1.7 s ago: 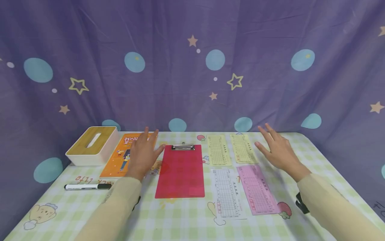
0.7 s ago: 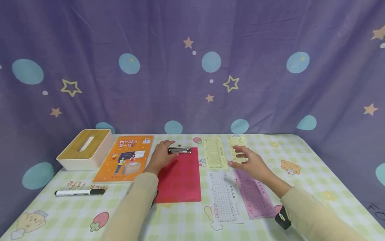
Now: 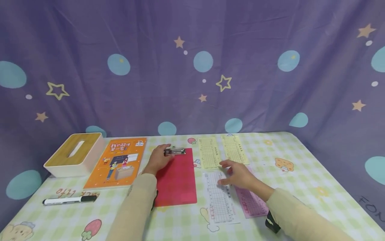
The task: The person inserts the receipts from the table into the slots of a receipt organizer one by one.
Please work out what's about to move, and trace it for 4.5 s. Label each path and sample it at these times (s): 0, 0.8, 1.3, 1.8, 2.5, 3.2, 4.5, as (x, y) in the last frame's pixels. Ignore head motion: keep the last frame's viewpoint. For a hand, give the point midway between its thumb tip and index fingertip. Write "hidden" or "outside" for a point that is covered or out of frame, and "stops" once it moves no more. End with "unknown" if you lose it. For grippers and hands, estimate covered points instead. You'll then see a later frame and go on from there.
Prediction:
red clipboard with metal clip: (176, 177) (175, 183) (172, 189) (172, 195) stops
left hand: (167, 150) (165, 156) (165, 161) (167, 166) stops

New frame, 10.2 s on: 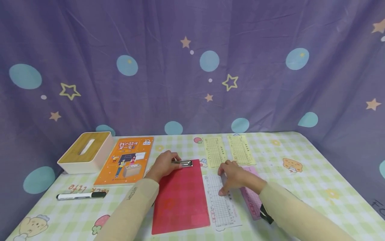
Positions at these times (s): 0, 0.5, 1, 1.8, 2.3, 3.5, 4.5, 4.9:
white receipt: (221, 199) (220, 198) (220, 199) (207, 194) (187, 202) (183, 202) (181, 178) (181, 177)
right hand: (215, 185) (214, 184) (216, 183) (192, 183) (169, 196) (188, 192) (188, 172) (187, 171)

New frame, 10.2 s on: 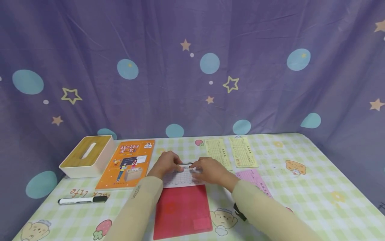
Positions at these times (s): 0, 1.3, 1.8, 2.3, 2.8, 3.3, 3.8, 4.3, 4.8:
pink receipt: (254, 183) (254, 183) (259, 195) (259, 195) (260, 195) (260, 195) (260, 196) (254, 189) (219, 186)
right hand: (187, 173) (255, 173) (255, 186) (252, 187) (252, 186) (255, 190) (261, 193) (254, 181) (220, 179)

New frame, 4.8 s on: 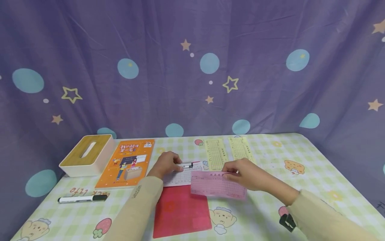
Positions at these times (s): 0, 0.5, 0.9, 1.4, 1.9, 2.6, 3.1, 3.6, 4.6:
red clipboard with metal clip: (181, 199) (181, 207) (181, 207) (181, 203) (181, 203) (181, 200) stops
pink receipt: (218, 185) (191, 189) (183, 189) (183, 187) (183, 187) (184, 181) stops
right hand: (220, 178) (192, 179) (184, 179) (185, 173) (193, 181) (190, 176) (188, 176) (188, 175) (190, 173)

